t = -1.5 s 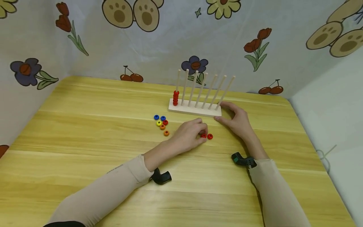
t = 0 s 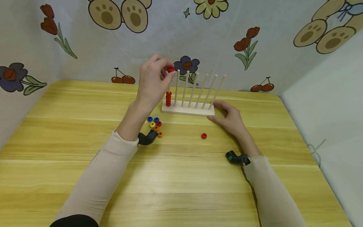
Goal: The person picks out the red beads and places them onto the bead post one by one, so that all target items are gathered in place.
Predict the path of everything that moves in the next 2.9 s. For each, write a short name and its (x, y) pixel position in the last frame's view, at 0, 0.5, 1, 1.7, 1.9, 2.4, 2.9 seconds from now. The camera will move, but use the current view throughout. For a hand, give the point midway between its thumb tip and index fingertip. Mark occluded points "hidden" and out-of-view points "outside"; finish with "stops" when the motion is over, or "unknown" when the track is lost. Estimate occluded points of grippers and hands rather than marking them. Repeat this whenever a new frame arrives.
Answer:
red bead: (171, 69) (169, 90) (169, 90) (169, 90) (169, 90) (169, 90) hidden
red bead: (204, 136) (204, 136) (204, 136) (204, 136) (205, 138) (205, 129) (179, 75)
left hand: (177, 69) (179, 67) (204, 105) (212, 139) (212, 142) (209, 132) (189, 80)

